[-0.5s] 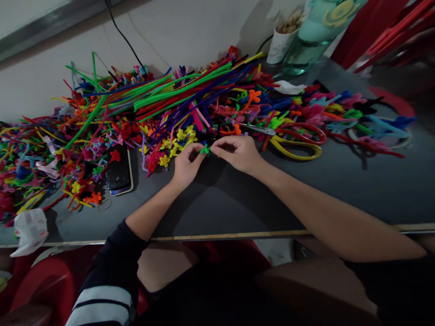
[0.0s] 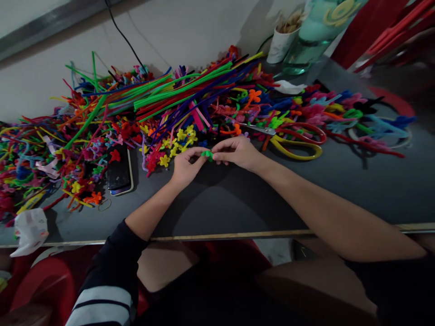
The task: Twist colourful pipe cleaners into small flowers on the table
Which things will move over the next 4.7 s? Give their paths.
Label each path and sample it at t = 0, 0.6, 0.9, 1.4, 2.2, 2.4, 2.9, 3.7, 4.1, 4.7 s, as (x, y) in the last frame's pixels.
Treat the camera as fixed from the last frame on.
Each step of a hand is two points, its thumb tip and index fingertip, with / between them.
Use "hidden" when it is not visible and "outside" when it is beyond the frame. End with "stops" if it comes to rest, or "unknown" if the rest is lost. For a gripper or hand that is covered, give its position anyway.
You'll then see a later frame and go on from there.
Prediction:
green pipe cleaner flower: (207, 155) (205, 152) (205, 149) (206, 149) (208, 156) (205, 151) (202, 148) (206, 149) (207, 152) (208, 154)
left hand: (210, 154)/(209, 153) (207, 152)/(206, 148) (205, 149)/(205, 145) (205, 152)/(204, 150) (206, 158)/(208, 155) (205, 154)/(206, 145) (201, 149)/(202, 146) (206, 150)/(203, 152) (210, 153)/(205, 155) (211, 154)/(206, 158)

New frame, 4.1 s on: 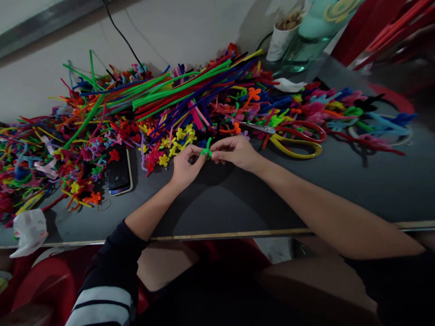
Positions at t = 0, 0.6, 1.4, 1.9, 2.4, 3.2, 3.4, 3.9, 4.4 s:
left hand: (209, 152)/(204, 154) (210, 153)/(205, 157) (208, 153)/(210, 144) (207, 153)/(210, 149) (204, 150)/(206, 144) (204, 152)/(204, 149) (203, 153)/(206, 151) (203, 151)/(206, 147) (205, 152)/(207, 147)
right hand: (209, 160)/(209, 154) (206, 163)/(208, 153) (210, 152)/(206, 149) (210, 150)/(205, 151) (210, 148)/(205, 145) (207, 155)/(205, 151) stops

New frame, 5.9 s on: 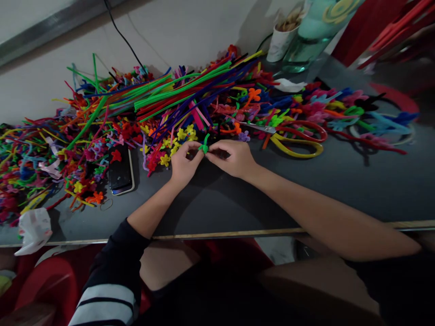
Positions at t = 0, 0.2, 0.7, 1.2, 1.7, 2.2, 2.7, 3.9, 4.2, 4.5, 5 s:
right hand: (206, 154)/(207, 154) (207, 155)/(206, 147) (206, 153)/(205, 152) (207, 153)/(206, 154) (207, 150)/(209, 155) (209, 146)/(207, 149) (207, 151)/(206, 152) (211, 142)/(211, 150) (211, 148)/(209, 150) (209, 152)/(209, 152) (208, 150)/(206, 153)

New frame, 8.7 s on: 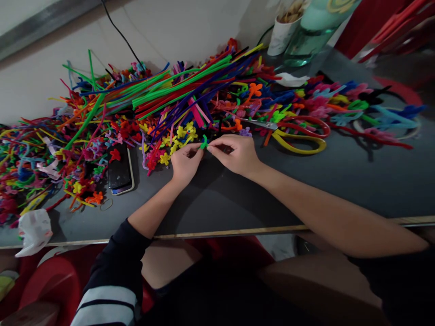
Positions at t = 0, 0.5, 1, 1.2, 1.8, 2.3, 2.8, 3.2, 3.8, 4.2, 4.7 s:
green pipe cleaner flower: (205, 143) (205, 144) (202, 145) (204, 145) (205, 145) (205, 144) (207, 144) (210, 136) (208, 132) (198, 146) (206, 156)
left hand: (203, 147)/(204, 146) (204, 146)/(204, 145) (203, 147)/(203, 146) (204, 148)/(204, 146) (204, 148)/(204, 148) (204, 146)/(203, 145) (203, 143)/(205, 145) (183, 134)/(206, 136) (173, 135)/(198, 128) (177, 133)/(204, 130) (212, 160)/(210, 139)
right hand: (209, 147)/(208, 150) (211, 139)/(211, 147) (209, 146)/(208, 146) (208, 149)/(208, 146) (207, 143)/(209, 148) (208, 137)/(213, 143) (211, 139)/(209, 141) (217, 131)/(214, 138) stops

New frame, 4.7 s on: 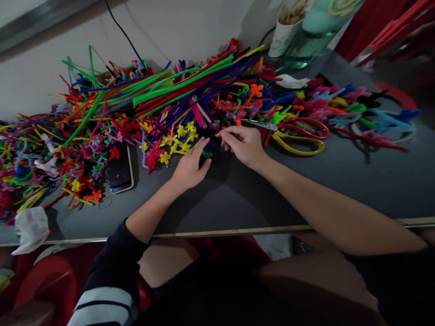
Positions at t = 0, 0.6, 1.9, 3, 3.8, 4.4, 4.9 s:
green pipe cleaner flower: (206, 155) (190, 144) (202, 151) (202, 151) (202, 151) hidden hidden
dark purple pipe cleaner: hidden hidden hidden (195, 112) (212, 108) (206, 143) (212, 142)
left hand: (212, 159)/(210, 138) (197, 144)/(200, 136) (198, 154)/(201, 154) (200, 153)/(202, 150) (196, 142)/(198, 136) (198, 140)/(205, 139) (206, 147)/(210, 146)
right hand: (219, 133)/(216, 138) (222, 130)/(218, 135) (218, 137)/(214, 142) (196, 121)/(191, 119) (209, 105)/(207, 110) (212, 146)/(205, 145) (218, 137)/(211, 137)

